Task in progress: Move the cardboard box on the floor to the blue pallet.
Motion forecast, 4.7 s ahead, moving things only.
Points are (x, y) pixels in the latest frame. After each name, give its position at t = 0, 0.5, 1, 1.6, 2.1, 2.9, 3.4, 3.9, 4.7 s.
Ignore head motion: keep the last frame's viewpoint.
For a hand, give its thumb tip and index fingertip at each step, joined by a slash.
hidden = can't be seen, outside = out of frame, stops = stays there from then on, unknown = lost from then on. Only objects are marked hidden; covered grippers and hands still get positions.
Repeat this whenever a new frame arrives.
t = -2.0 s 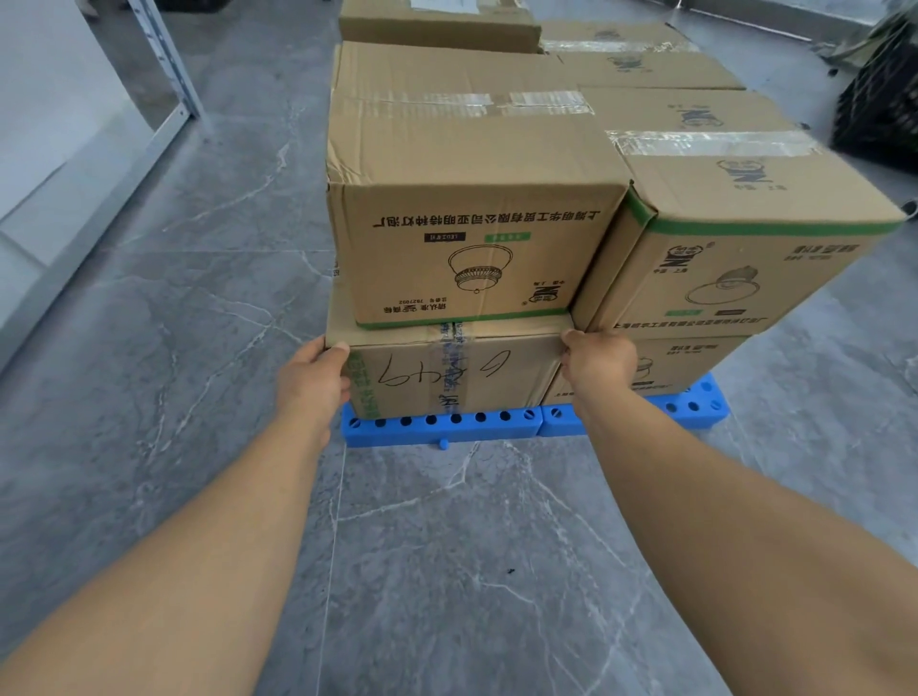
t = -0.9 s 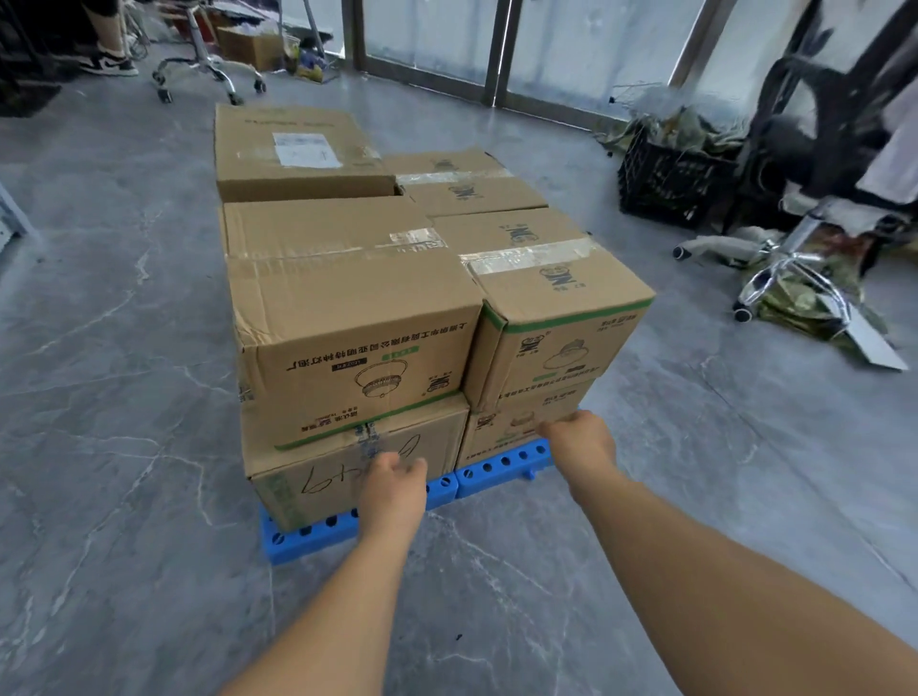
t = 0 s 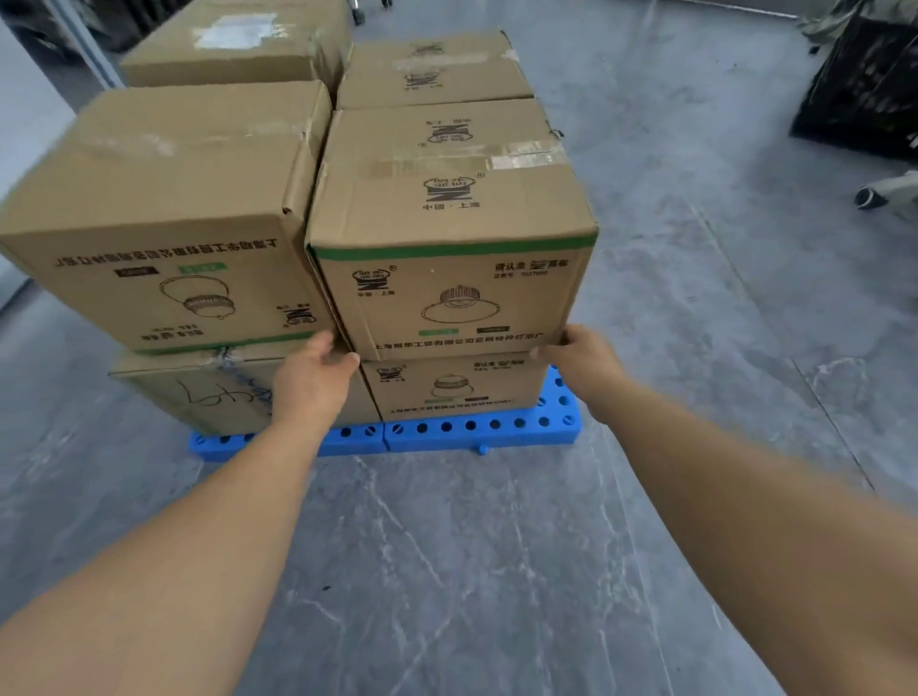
left hand: (353, 349)/(325, 329) (354, 345)/(332, 334) (355, 345)/(334, 333) (383, 390)/(363, 382) (433, 278)/(381, 274) outside outside outside outside
right hand: (535, 350)/(535, 340) (536, 348)/(530, 345) (537, 345)/(529, 338) (531, 399)/(540, 408) (619, 246)/(652, 291) outside outside outside outside

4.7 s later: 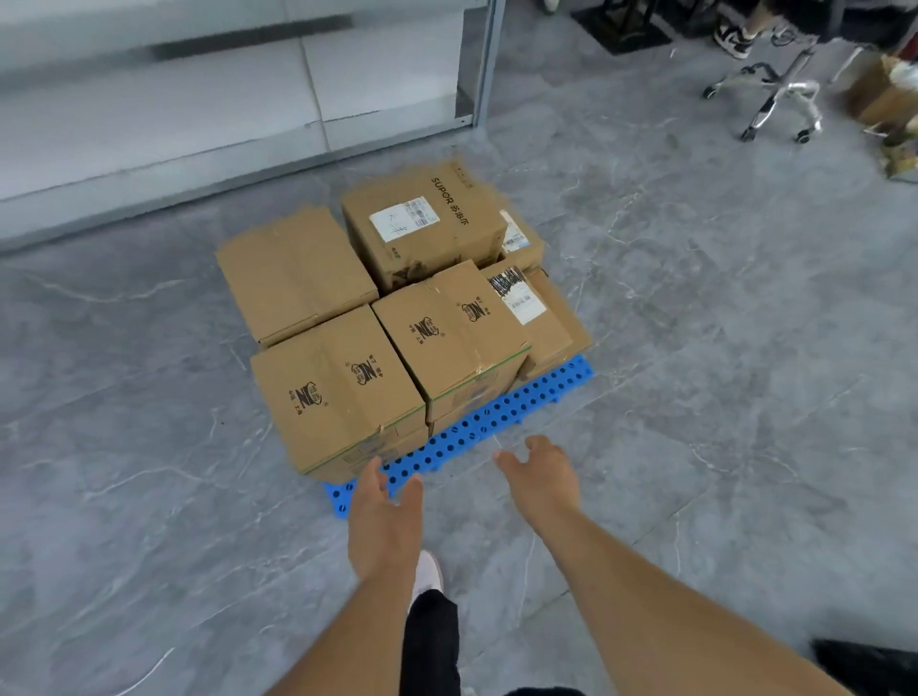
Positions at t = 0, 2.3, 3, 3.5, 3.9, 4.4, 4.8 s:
left hand: (410, 470)/(373, 450) (470, 425)/(468, 419) (525, 397)/(514, 393) (530, 386)/(510, 381) (529, 375)/(518, 376) stops
right hand: (502, 446)/(531, 431) (491, 419)/(489, 419) (585, 359)/(586, 342) (586, 358)/(576, 340) (588, 332)/(587, 342) (581, 336)/(581, 336) (578, 338)/(579, 332)

